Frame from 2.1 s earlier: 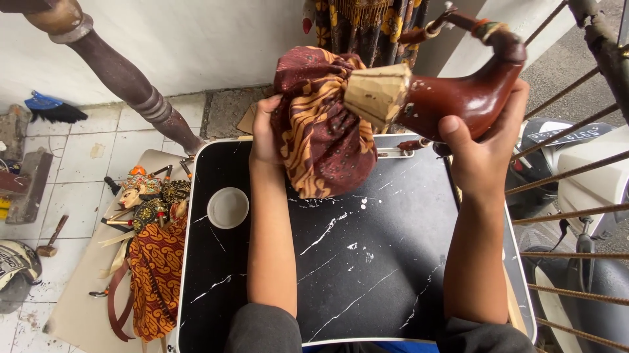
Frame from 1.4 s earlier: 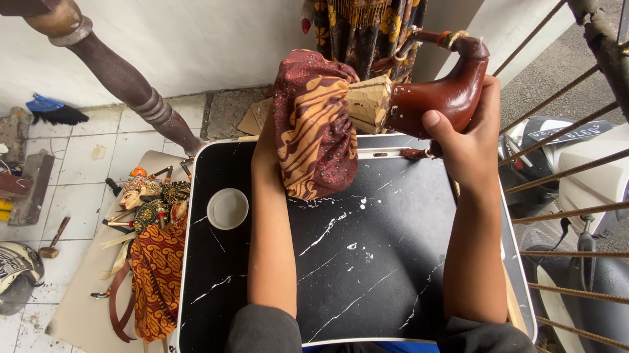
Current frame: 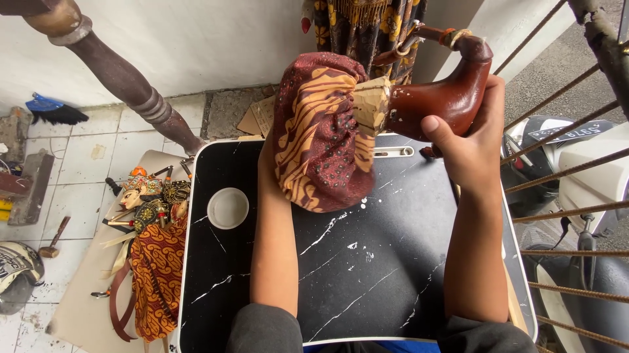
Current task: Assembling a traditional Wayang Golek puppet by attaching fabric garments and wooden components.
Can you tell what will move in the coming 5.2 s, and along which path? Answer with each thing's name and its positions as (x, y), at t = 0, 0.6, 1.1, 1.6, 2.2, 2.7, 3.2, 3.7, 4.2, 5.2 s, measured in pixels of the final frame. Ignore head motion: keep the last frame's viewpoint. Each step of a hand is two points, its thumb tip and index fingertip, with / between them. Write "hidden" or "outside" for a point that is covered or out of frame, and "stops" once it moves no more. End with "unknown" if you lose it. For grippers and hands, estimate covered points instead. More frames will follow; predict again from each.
wooden puppet torso: (418, 106) (412, 111) (409, 112) (402, 103) (378, 122) (361, 137) (365, 127) (380, 151) (379, 157) (385, 171)
maroon and orange batik cloth: (321, 132) hidden hidden (328, 118) (348, 144) (346, 122) (352, 100) (356, 146) (360, 156) (362, 158)
thin white string: hidden hidden hidden hidden (283, 142) (292, 123) (298, 105) (312, 139) (319, 136) (362, 158)
right hand: (430, 119)/(463, 87) (412, 127)/(456, 87) (399, 137)/(445, 82) (395, 114)/(421, 91) (471, 169)/(478, 165) (402, 179)/(394, 150) (412, 176)/(400, 147) (404, 161)/(396, 151) (396, 182)/(395, 147) (384, 196)/(386, 146)

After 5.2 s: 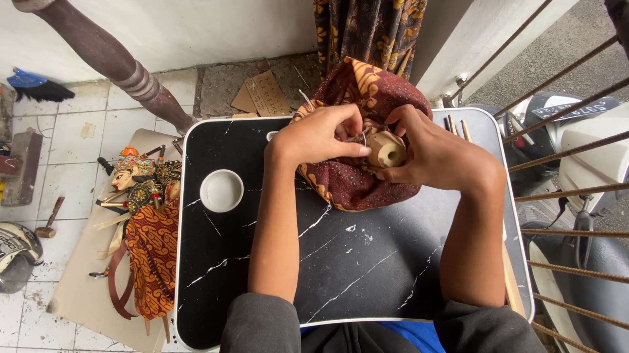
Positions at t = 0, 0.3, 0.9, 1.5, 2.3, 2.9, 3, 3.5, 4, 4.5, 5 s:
thin white string: (362, 135) (357, 135) (363, 130) (371, 120) (374, 97) (381, 121) (380, 126) (368, 128) (373, 134) stops
left hand: (365, 151)/(360, 134) (352, 116)/(356, 115) (357, 140)/(365, 123) (366, 122)/(371, 107) (361, 105)/(365, 87) (344, 117)/(353, 114) (348, 129)/(355, 124) (348, 136)/(349, 138) (346, 143)/(345, 140) stops
right hand: (384, 176)/(388, 123) (385, 192)/(382, 126) (384, 184)/(382, 130) (374, 135)/(378, 130) (401, 106)/(400, 111) (417, 93)/(407, 99) (417, 93)/(413, 101) (397, 100)/(392, 112) (387, 125)/(392, 132) (392, 118)/(396, 127) (397, 116)/(399, 127)

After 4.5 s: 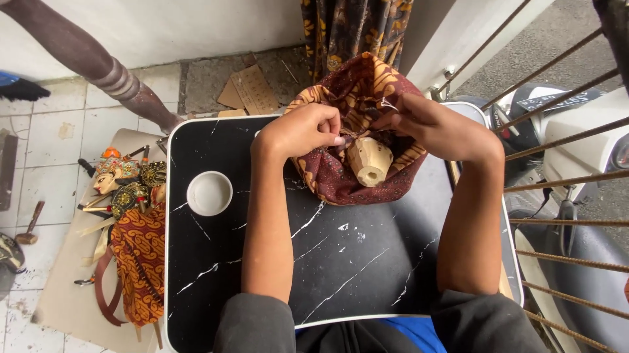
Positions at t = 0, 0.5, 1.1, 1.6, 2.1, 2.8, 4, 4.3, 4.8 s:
wooden puppet torso: (370, 161) (370, 161) (370, 161) (370, 161) (365, 172) (363, 169) (377, 154) (354, 149) (330, 150)
maroon and orange batik cloth: (360, 131) (360, 131) (360, 131) (360, 131) (363, 132) (359, 133) (372, 127) (357, 122) (341, 121)
thin white string: (365, 134) (363, 138) (376, 143) (375, 143) (395, 137) (379, 140) (378, 120) (337, 123) (324, 124)
left hand: (338, 142)/(334, 141) (335, 144)/(334, 145) (319, 141)/(311, 145) (318, 114)/(306, 97) (359, 162)/(351, 140) (359, 185)/(350, 140) (365, 87)/(364, 102) (330, 77)/(332, 92) (284, 64)/(278, 87)
right hand: (386, 121)/(390, 130) (391, 119)/(393, 130) (448, 122)/(462, 134) (450, 109)/(452, 122) (491, 70)/(496, 76) (387, 149)/(373, 136) (389, 118)/(404, 134) (380, 133)/(394, 144) (370, 156)/(399, 159)

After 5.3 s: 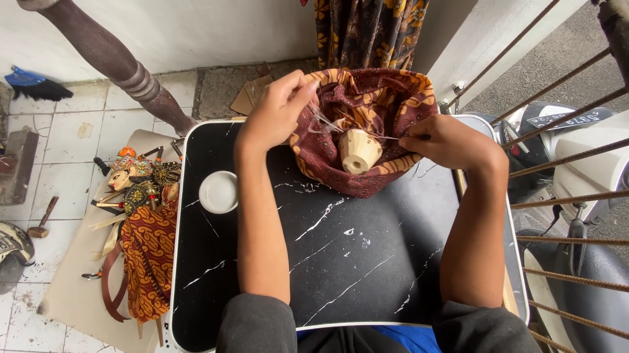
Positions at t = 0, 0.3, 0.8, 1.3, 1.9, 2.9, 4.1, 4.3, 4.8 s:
wooden puppet torso: (360, 150) (365, 159) (358, 159) (373, 178) stops
maroon and orange batik cloth: (362, 129) (366, 131) (359, 127) (368, 143) stops
thin white string: (344, 129) (344, 136) (361, 136) (369, 146) (375, 125) (345, 138) (368, 119) (358, 116) (398, 126)
left hand: (315, 85)/(312, 104) (280, 74)/(266, 85) (347, 138)/(359, 126) (342, 145)/(337, 152) (374, 104)/(365, 122) (339, 109)/(329, 121) (361, 78)/(362, 88) (325, 65)/(311, 73) (388, 138)/(402, 134)
right hand: (404, 144)/(419, 156) (411, 144)/(432, 157) (375, 147)/(366, 141) (391, 156)/(390, 137) (392, 105)/(390, 124) (392, 129)/(392, 140) (369, 140)/(380, 155) (385, 121)/(387, 138) (416, 116)/(415, 133)

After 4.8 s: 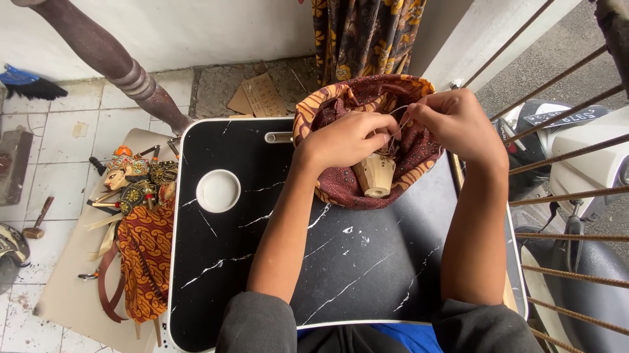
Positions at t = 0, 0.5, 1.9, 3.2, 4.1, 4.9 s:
thin white string: (397, 123) (395, 114) (388, 136) (379, 156) (378, 157) (382, 139)
left hand: (386, 135)/(401, 131) (394, 165)/(402, 113) (388, 123)/(400, 103) (368, 155)/(382, 127) (356, 150)/(357, 158) (376, 106)/(375, 124)
right hand: (415, 112)/(414, 130) (413, 113)/(412, 129) (391, 127)/(403, 147) (390, 167)/(391, 154) (393, 165)/(404, 160) (388, 143)/(411, 161)

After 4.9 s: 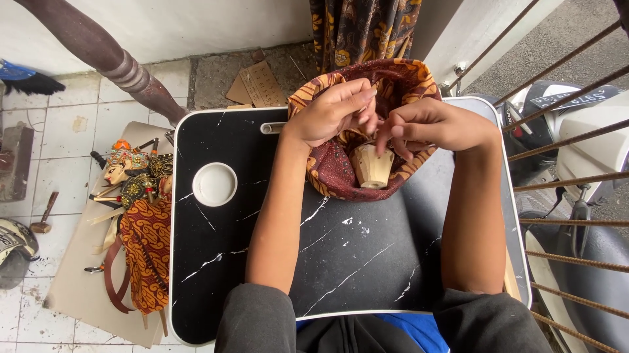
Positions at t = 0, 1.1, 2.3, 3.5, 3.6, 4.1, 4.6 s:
wooden puppet torso: (372, 166) (370, 131) (366, 156) stops
maroon and orange batik cloth: (366, 127) (365, 112) (361, 123) stops
thin white string: (378, 127) (372, 107) (362, 133) (378, 94) (378, 94) (385, 84) (383, 88)
left hand: (373, 92)/(371, 112) (355, 72)/(349, 86) (352, 97)/(345, 110) (369, 82)/(380, 64) (368, 82)/(382, 64) (379, 92)/(375, 84) (386, 94)/(383, 86)
right hand: (385, 132)/(409, 150) (386, 109)/(406, 126) (383, 127)/(408, 140) (401, 90)/(388, 85) (397, 93)/(385, 84) (390, 87)/(398, 68) (383, 81)/(384, 74)

